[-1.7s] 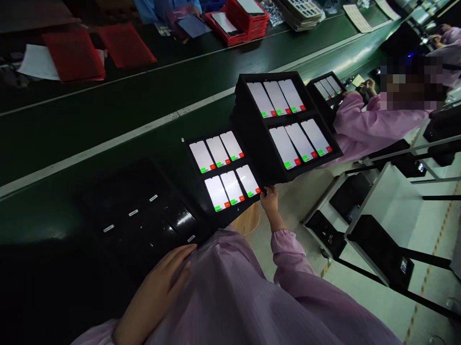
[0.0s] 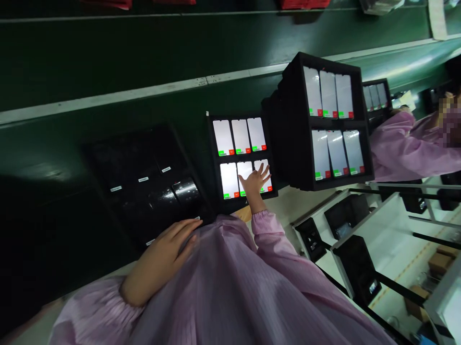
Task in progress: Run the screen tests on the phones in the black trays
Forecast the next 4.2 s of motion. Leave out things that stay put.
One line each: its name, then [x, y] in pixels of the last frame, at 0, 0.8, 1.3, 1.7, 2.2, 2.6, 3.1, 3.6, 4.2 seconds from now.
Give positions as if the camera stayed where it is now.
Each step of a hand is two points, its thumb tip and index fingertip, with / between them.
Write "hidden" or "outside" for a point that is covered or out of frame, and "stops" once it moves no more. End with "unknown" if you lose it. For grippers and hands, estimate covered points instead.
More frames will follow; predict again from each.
black tray of six phones, back row switched off: [146, 189] [147, 187] [150, 185] [157, 178] [155, 182] [150, 186] stops
left hand: [194, 233]/[203, 222] [134, 217]/[117, 208] [135, 218]/[124, 215] [141, 220]/[137, 211] [146, 220]/[138, 213] [159, 212]/[129, 206] [159, 206]/[129, 195] [155, 204]/[127, 194] [160, 205]/[130, 195]
right hand: [239, 172]/[250, 172] [199, 206]/[196, 194] [212, 208]/[211, 194] [221, 202]/[225, 191] [210, 201]/[225, 188] [196, 200]/[210, 187] [191, 203]/[204, 183] [186, 203]/[201, 183] [182, 212]/[184, 200]

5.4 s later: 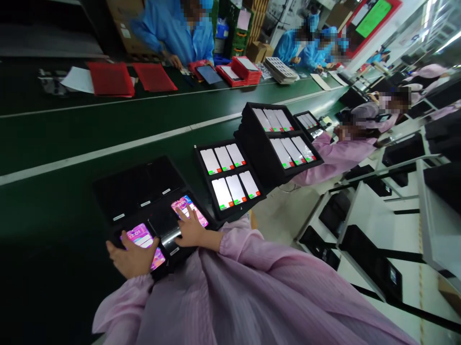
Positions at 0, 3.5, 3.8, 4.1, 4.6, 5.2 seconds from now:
right hand: [174, 240]/[175, 226] [236, 197]/[245, 192] [243, 191]/[246, 190] [244, 190]/[242, 187] [243, 199]/[240, 199] [247, 197]/[241, 196]

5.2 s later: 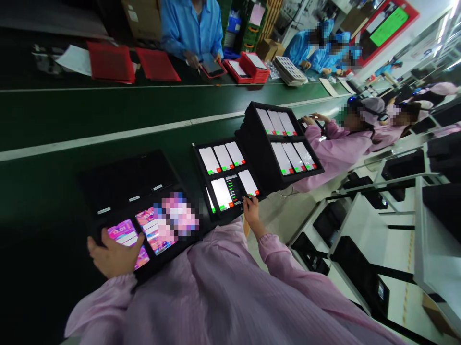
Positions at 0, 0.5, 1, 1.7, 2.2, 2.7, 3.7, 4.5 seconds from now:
left hand: [141, 228]/[100, 224] [130, 244]/[103, 238] [123, 240]/[95, 241] [121, 255]/[115, 251] [130, 251]/[113, 250] [124, 252]/[114, 247] [141, 252]/[113, 249] [135, 257]/[111, 250]
right hand: [243, 200]/[237, 197] [185, 235]/[178, 230] [181, 221]/[174, 215] [183, 229]/[178, 218] [189, 230]/[183, 220] [188, 233]/[182, 227] [194, 231]/[188, 227] [174, 247]/[169, 241]

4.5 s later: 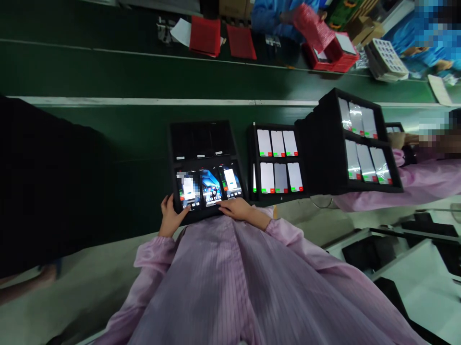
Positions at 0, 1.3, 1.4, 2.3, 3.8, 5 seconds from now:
left hand: [188, 205]/[173, 193] [179, 191]/[175, 186] [179, 191]/[175, 186] [176, 185]/[173, 181] [180, 184]/[174, 179] [176, 190]/[172, 182]
right hand: [217, 209]/[213, 204] [209, 193]/[203, 186] [217, 191]/[211, 184] [212, 185]/[209, 179] [219, 189]/[214, 181] [228, 184]/[225, 178]

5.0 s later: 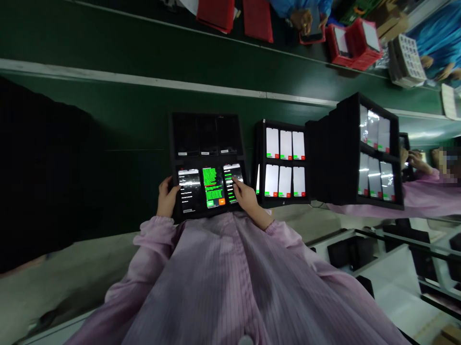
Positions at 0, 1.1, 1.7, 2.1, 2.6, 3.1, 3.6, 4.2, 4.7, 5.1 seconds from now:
left hand: [176, 185]/[172, 176] [174, 179]/[171, 176] [176, 183]/[169, 174] [178, 182]/[170, 175] [178, 185]/[171, 179] [179, 204]/[173, 194] [181, 204]/[173, 194] [178, 202]/[172, 193] [177, 195]/[172, 186] [181, 199]/[172, 187]
right hand: [232, 185]/[228, 177] [235, 188]/[230, 180] [236, 188]/[231, 181] [238, 188]/[234, 181] [241, 191]/[236, 184] [230, 206]/[227, 200] [211, 210]/[209, 209] [226, 205]/[219, 199] [222, 203]/[216, 196] [220, 203]/[213, 197]

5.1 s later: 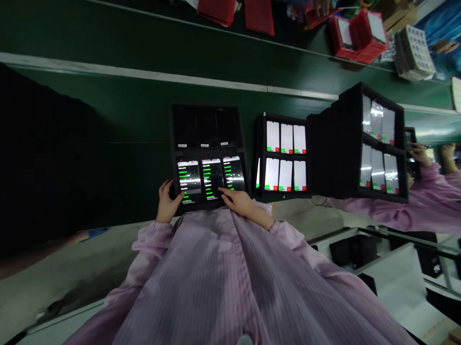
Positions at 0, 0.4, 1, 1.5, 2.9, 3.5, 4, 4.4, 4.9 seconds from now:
right hand: [220, 196]/[214, 190] [220, 195]/[215, 188] [234, 193]/[230, 186] [234, 195]/[230, 188] [212, 202]/[207, 198] [210, 200]/[205, 195] [217, 198]/[210, 192] [221, 198]/[215, 191] [221, 198]/[215, 192]

